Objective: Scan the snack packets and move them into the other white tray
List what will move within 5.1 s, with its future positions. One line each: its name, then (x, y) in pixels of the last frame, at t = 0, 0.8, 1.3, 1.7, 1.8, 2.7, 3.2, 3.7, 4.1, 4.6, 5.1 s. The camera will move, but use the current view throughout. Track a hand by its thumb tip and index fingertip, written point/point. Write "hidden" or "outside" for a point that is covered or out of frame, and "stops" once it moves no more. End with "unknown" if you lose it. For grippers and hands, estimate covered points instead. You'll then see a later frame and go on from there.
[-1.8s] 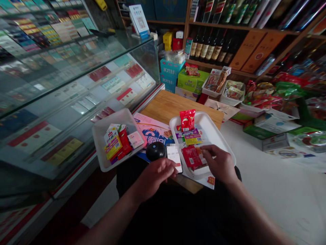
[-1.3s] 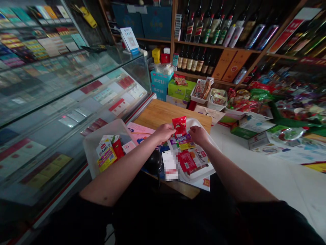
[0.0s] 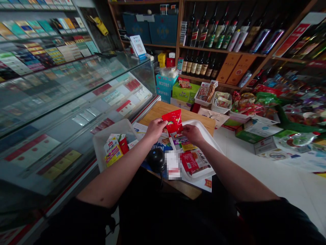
red square snack packet: (173, 121) (155, 126) (154, 128) (149, 130) (149, 130) (151, 131) (138, 130) (112, 146) (103, 157) (102, 157) (110, 154)
left hand: (169, 121)/(167, 124) (152, 132)/(151, 134) (147, 134)/(145, 124) (145, 136)/(143, 128) (145, 136)/(143, 128) (146, 138)/(143, 130) (132, 136)/(130, 130) unknown
right hand: (183, 133)/(180, 131) (165, 134)/(164, 127) (163, 131)/(162, 123) (163, 131)/(163, 124) (163, 131)/(163, 124) (160, 134)/(159, 127) (149, 132)/(147, 126) (122, 144)/(121, 139) (115, 157)/(116, 153) (113, 161)/(116, 155) (145, 139)/(145, 133)

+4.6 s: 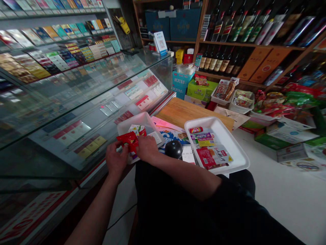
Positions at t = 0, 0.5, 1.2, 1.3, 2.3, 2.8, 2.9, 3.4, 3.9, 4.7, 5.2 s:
small red candy stick pack: (196, 130) (196, 130) (197, 129) (197, 129) (199, 128) (198, 119) (197, 119) (184, 122) (176, 126) (173, 131) (172, 131)
left hand: (126, 145)/(121, 143) (139, 144)/(135, 140) (189, 132)/(189, 126) (194, 133)/(195, 128) (199, 136)/(197, 131) (197, 130)/(200, 120) (194, 130)/(198, 119) (181, 132)/(181, 121) (171, 135)/(171, 124) (169, 137)/(166, 129) (170, 139)/(165, 129)
right hand: (137, 146)/(140, 141) (166, 129)/(166, 124) (205, 131)/(205, 130) (205, 132)/(205, 130) (203, 132)/(202, 129) (205, 128)/(203, 119) (204, 127)/(202, 118) (196, 126)/(191, 119) (186, 127)/(183, 123) (182, 131)/(181, 126) (182, 133)/(179, 126)

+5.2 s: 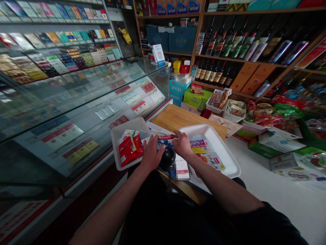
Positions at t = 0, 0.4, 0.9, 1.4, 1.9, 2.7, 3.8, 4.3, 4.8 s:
small red candy stick pack: (166, 137) (151, 134) (142, 134) stops
purple candy stick pack: (198, 142) (198, 142) (198, 142) (198, 142) (198, 142) (198, 141) (194, 137) (181, 138) (174, 141)
right hand: (176, 140)/(173, 132) (160, 138)/(156, 129) (158, 140)/(154, 131) (180, 139)/(177, 132) (200, 145)/(197, 142) (202, 143)/(200, 141) (204, 138)/(201, 133) (193, 137)/(189, 131) (185, 137)/(181, 131)

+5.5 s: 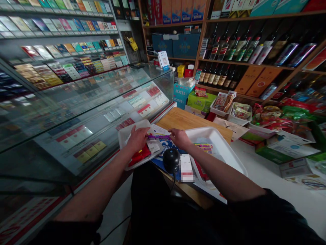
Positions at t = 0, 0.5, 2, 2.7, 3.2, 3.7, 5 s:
purple candy stick pack: (159, 137) (140, 133) stops
yellow snack packet: (205, 148) (205, 148) (206, 148) (209, 142) (206, 135) (193, 131) (167, 140)
left hand: (146, 136)/(150, 128) (142, 132)/(142, 123) (202, 155)/(200, 148) (203, 146)/(201, 137) (199, 140)/(201, 132) (186, 139)/(186, 125) (164, 146)/(161, 135)
right hand: (171, 136)/(168, 132) (171, 136)/(169, 132) (210, 151)/(210, 149) (218, 143)/(215, 141) (216, 138)/(211, 137) (203, 136)/(202, 126) (178, 145)/(173, 134)

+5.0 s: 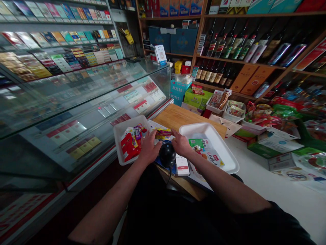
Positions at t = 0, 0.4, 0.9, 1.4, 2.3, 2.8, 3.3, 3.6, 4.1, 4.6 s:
yellow snack packet: (164, 135) (163, 135) (148, 135) (149, 140) (143, 139) stops
left hand: (160, 141)/(157, 130) (159, 143)/(155, 131) (141, 136)/(141, 127) (145, 137)/(148, 138) (189, 143)/(190, 137) (194, 148)/(193, 151) (194, 149)/(194, 151) (193, 148)/(192, 150) (194, 144)/(195, 141) (193, 137)/(195, 137)
right hand: (174, 140)/(170, 129) (173, 140)/(168, 129) (156, 142)/(152, 139) (151, 144)/(152, 142) (195, 144)/(193, 141) (199, 147)/(196, 147) (198, 148)/(197, 148) (198, 148)/(197, 146) (204, 146)/(202, 139) (209, 143)/(206, 139)

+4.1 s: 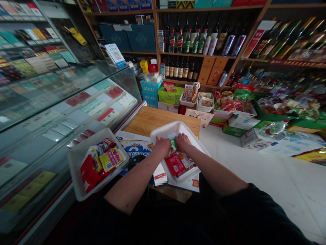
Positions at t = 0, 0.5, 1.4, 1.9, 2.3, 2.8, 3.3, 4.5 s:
green snack packet: (173, 144) (174, 144) (152, 144) (140, 151) (138, 152) (136, 152) (133, 154) (69, 169)
left hand: (168, 148)/(169, 144) (165, 142)/(167, 141) (142, 141)/(146, 136) (131, 148)/(135, 142) (130, 151)/(134, 144) (127, 153)/(131, 146) (124, 155)/(128, 147) (67, 159)/(73, 151)
right hand: (179, 147)/(176, 140) (182, 142)/(179, 139) (167, 135)/(165, 133) (157, 141)/(154, 138) (155, 142)/(151, 140) (151, 140)/(148, 139) (150, 141)/(147, 140) (86, 168)/(86, 165)

